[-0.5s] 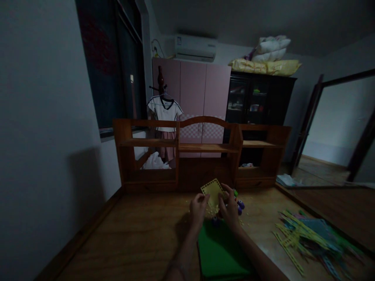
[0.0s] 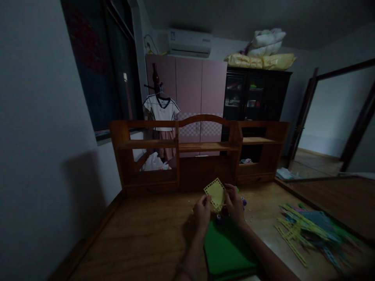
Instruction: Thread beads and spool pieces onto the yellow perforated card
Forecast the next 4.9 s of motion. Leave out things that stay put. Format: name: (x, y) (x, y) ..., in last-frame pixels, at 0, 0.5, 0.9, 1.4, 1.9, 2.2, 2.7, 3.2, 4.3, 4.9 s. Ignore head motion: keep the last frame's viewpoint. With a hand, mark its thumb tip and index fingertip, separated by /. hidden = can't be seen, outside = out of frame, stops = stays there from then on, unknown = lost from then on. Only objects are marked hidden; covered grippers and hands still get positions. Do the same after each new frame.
yellow perforated card: (216, 194) (214, 194) (220, 189) (220, 189) (216, 191) (218, 192) (214, 191) (213, 191) (207, 195) (208, 196)
red spool piece: (224, 211) (224, 211) (224, 211) (224, 211) (224, 211) (224, 211) (224, 211) (224, 211) (224, 196) (223, 198)
left hand: (212, 196)/(213, 201) (203, 194)/(207, 197) (206, 193)/(210, 196) (212, 200)/(211, 199) (213, 197)/(214, 199) (220, 197)/(220, 201) (214, 196)/(214, 207) (211, 197)/(211, 203) (216, 196)/(215, 200) (216, 198)/(210, 196)
right hand: (227, 193)/(227, 186) (228, 194)/(227, 187) (235, 190)/(233, 184) (233, 190)/(231, 185) (229, 193)/(227, 188) (230, 191)/(228, 187) (258, 186)/(256, 180) (253, 204)/(251, 206) (229, 192)/(226, 192) (228, 192)/(226, 199)

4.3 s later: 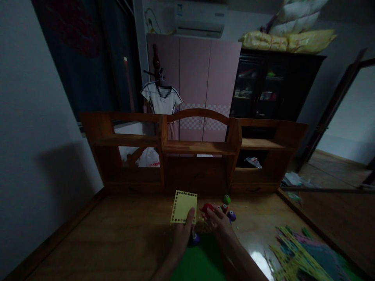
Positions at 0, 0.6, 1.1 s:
left hand: (193, 211)/(194, 214) (192, 214)/(189, 207) unknown
right hand: (210, 209)/(208, 206) (209, 208)/(206, 214) (209, 211)/(206, 214)

